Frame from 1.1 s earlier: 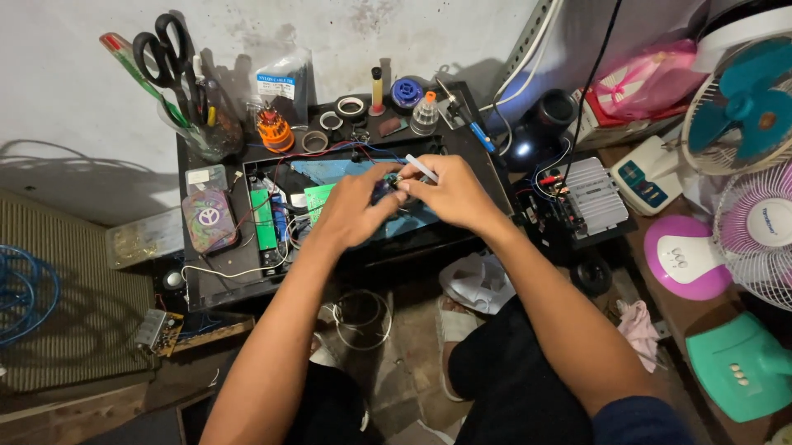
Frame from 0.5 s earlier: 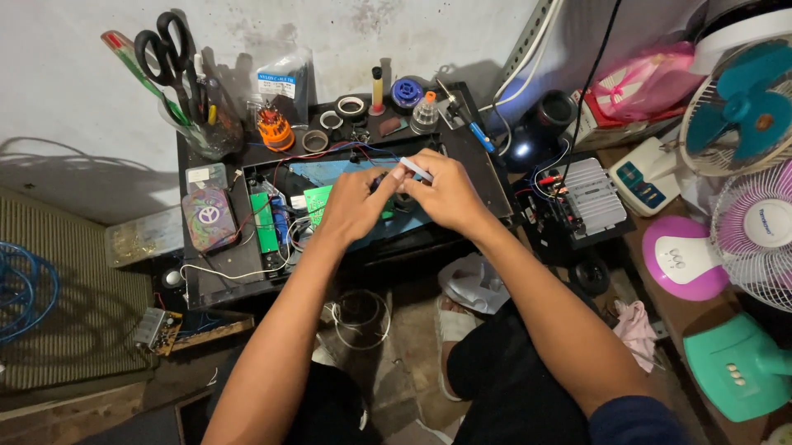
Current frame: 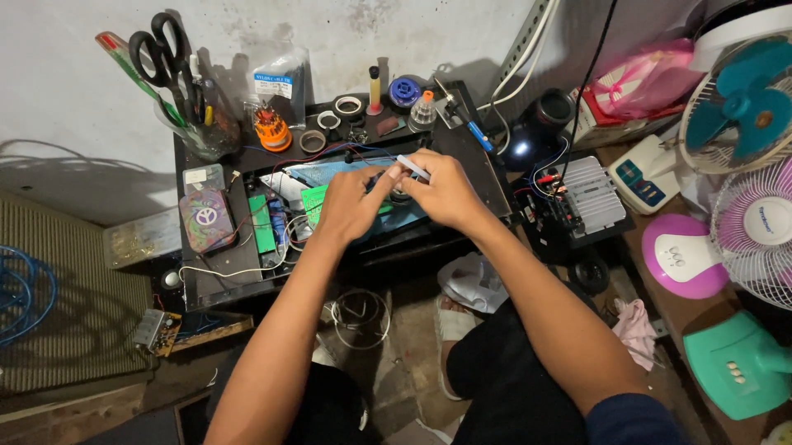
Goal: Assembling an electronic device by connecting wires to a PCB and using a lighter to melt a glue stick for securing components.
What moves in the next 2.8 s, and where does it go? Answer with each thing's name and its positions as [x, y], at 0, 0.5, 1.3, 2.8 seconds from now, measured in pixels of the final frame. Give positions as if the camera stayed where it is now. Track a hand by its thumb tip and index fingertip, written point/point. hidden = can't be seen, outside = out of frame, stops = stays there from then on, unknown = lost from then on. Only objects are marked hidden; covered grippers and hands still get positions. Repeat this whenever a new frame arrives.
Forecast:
white glue stick: [415, 168] [464, 151] [461, 153] [445, 156]
left hand: [400, 169]/[400, 175] [399, 168]/[398, 183] [397, 162]/[399, 181] [376, 160]/[400, 173]
right hand: [402, 183]/[399, 181] [452, 132]/[433, 134] [451, 144]/[450, 148] [437, 152]/[438, 153]

